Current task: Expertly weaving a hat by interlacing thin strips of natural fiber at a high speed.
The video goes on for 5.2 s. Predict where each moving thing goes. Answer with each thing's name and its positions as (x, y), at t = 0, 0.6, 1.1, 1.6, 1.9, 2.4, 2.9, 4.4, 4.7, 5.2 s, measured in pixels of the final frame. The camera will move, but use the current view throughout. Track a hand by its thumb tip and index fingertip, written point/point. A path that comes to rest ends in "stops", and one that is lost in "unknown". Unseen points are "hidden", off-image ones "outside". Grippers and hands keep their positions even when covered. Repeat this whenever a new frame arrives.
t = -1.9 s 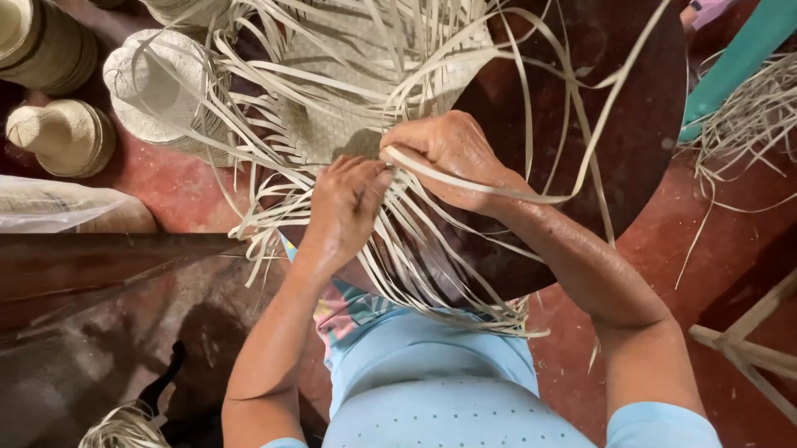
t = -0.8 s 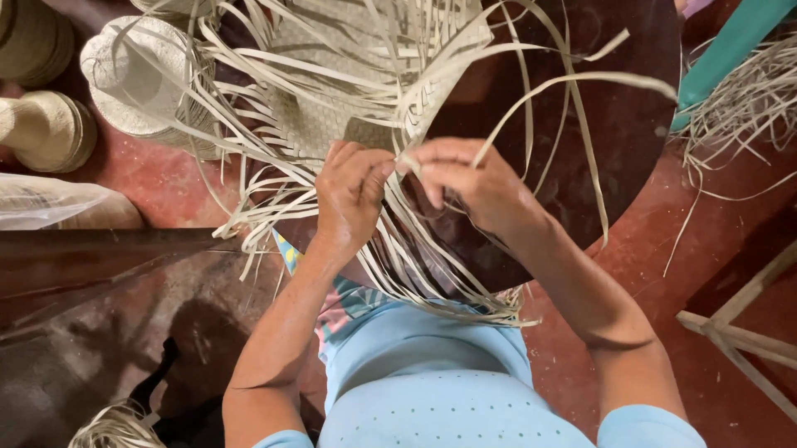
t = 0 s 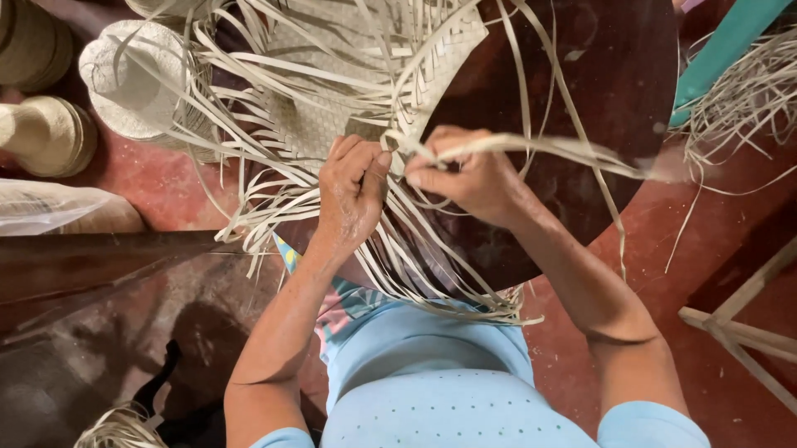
left hand: (387, 148)/(387, 170) (397, 148)/(389, 172) (404, 159)/(390, 163) (400, 151)/(384, 175) (395, 144)/(386, 174) (405, 150)/(400, 153) (405, 149)/(402, 155) (412, 151)/(404, 159) stops
right hand: (413, 182)/(414, 181) (409, 180)/(408, 174) (437, 139)/(408, 118) (394, 130)/(398, 129) (431, 195)/(423, 188) (437, 137)/(477, 113) (422, 162)/(425, 174) (440, 188)/(449, 180) (463, 376)/(485, 297) (619, 147)/(614, 151)

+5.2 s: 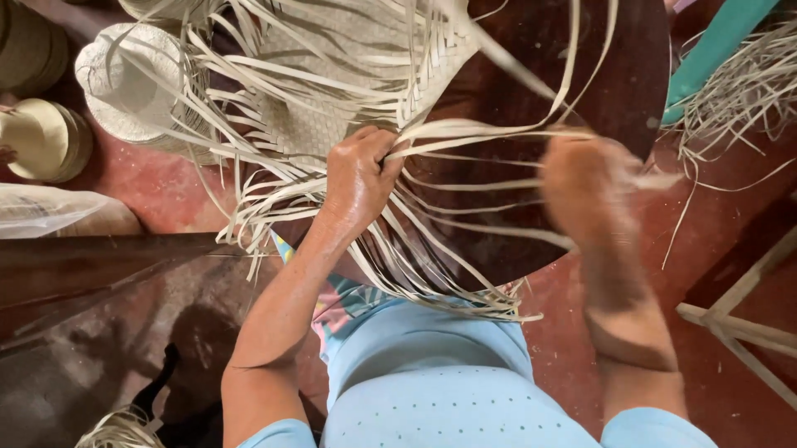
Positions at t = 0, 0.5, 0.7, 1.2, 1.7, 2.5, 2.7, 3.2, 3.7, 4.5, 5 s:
left hand: (405, 148)/(396, 161) (401, 146)/(407, 155) (323, 104)/(353, 111) (405, 157)/(378, 165) (406, 139)/(384, 145) (404, 124)/(371, 157) (406, 120)/(370, 157) (382, 138)/(351, 163) (408, 115)/(419, 97) unknown
right hand: (610, 144)/(605, 149) (411, 211)/(429, 212) (418, 205)/(424, 210) (412, 213)/(425, 217) (414, 169)/(435, 148) (393, 178)/(400, 170) (361, 342)/(339, 318) (402, 166)/(404, 158) (418, 176)/(420, 178) (410, 175)/(417, 183) (407, 179)/(406, 171)

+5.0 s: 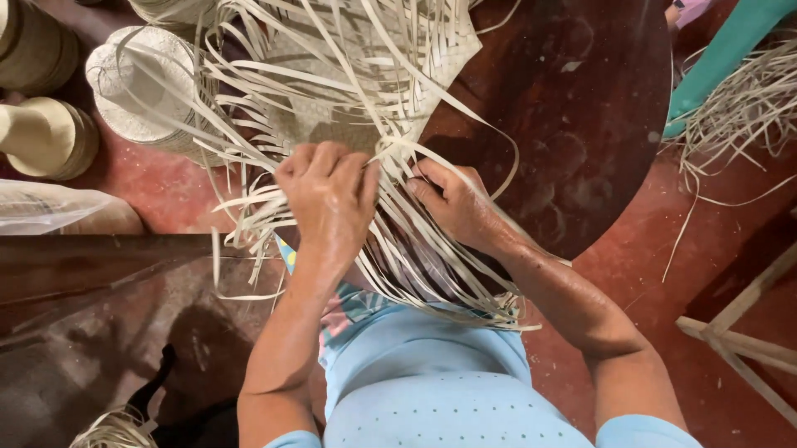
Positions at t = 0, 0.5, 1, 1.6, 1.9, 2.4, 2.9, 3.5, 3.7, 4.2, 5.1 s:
left hand: (378, 167)/(366, 168) (363, 183)/(334, 161) (375, 163)/(374, 172) (364, 166)/(374, 176) (366, 156)/(370, 152) (375, 158)/(380, 165) (386, 159)/(392, 166) (388, 165)/(386, 169) (389, 158)/(382, 172) (386, 151)/(382, 175) (392, 150)/(382, 174)
right hand: (409, 185)/(408, 177) (413, 185)/(408, 182) (390, 163)/(390, 167) (382, 154)/(364, 151) (383, 153)/(363, 152) (398, 178)/(396, 180) (401, 186)/(394, 185) (414, 143)/(392, 123) (395, 141)/(385, 128) (420, 176)/(415, 178) (421, 173)/(406, 174)

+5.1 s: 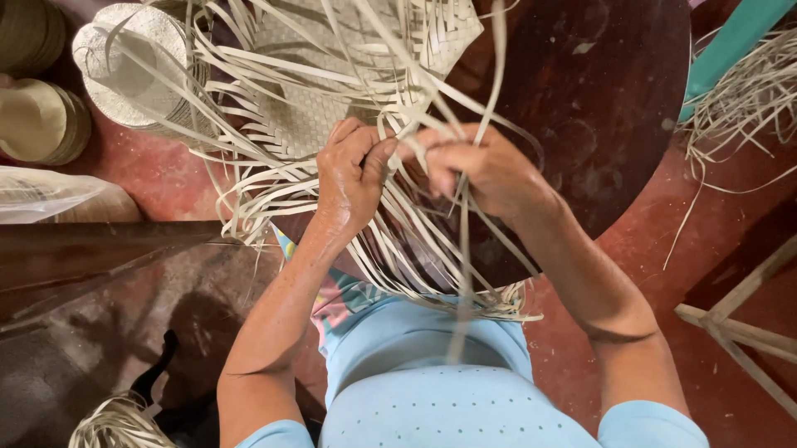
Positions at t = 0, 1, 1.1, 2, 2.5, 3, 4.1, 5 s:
left hand: (394, 137)/(384, 162) (399, 137)/(376, 166) (398, 135)/(380, 163) (404, 135)/(389, 157) (406, 147)/(396, 153) (400, 127)/(383, 155) (423, 150)/(414, 146) (424, 141)/(415, 147)
right hand: (425, 162)/(409, 162) (410, 118)/(418, 128) (423, 155)/(433, 165) (439, 151)/(438, 156) (430, 134)/(426, 134) (417, 116)/(407, 112) (537, 151)/(549, 120) (465, 218)/(465, 221)

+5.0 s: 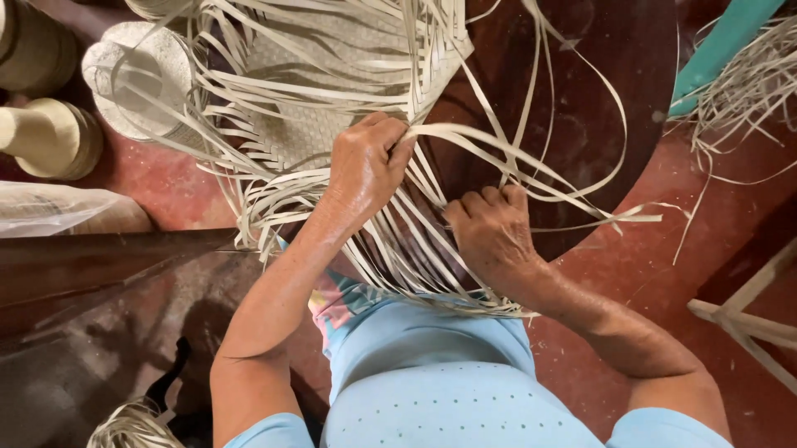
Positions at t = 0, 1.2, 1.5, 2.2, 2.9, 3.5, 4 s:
left hand: (412, 142)/(404, 148) (410, 131)/(399, 126) (415, 134)/(402, 123) (405, 110)/(390, 132) (356, 170)/(349, 202) (385, 162)/(367, 139) (361, 153)/(358, 159)
right hand: (456, 216)/(456, 219) (449, 202)/(433, 198) (417, 148)/(392, 126) (398, 162)/(397, 154) (389, 157)/(399, 170) (398, 161)/(410, 169) (379, 157)/(385, 163)

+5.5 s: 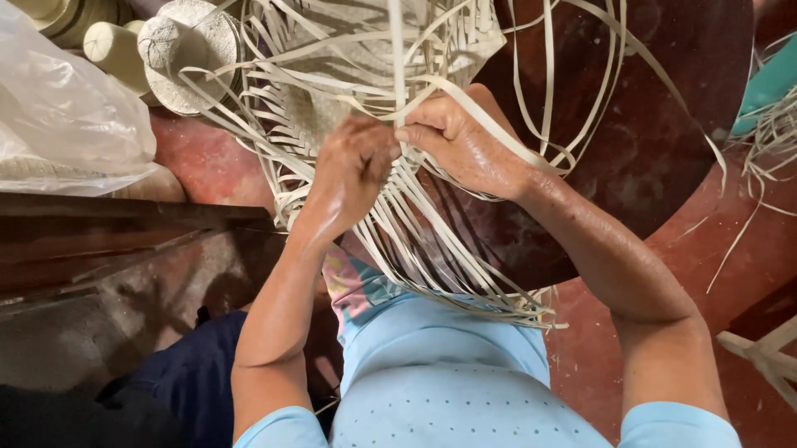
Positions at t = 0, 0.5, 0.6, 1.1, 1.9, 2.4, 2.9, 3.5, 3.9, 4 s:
left hand: (397, 148)/(399, 160) (407, 153)/(393, 167) (407, 149)/(404, 160) (414, 144)/(415, 153) (406, 146)/(385, 167) (412, 136)/(407, 154) (418, 137)/(411, 152) (419, 147)/(417, 142) (418, 134)/(396, 161) (417, 136)/(391, 166)
right hand: (406, 135)/(394, 134) (413, 169)/(403, 163) (422, 173)/(411, 169) (420, 170)/(432, 174) (427, 138)/(412, 122) (427, 177)/(426, 166) (439, 174)/(434, 170) (451, 128)/(435, 103) (419, 125)/(425, 111) (422, 116)/(432, 92)

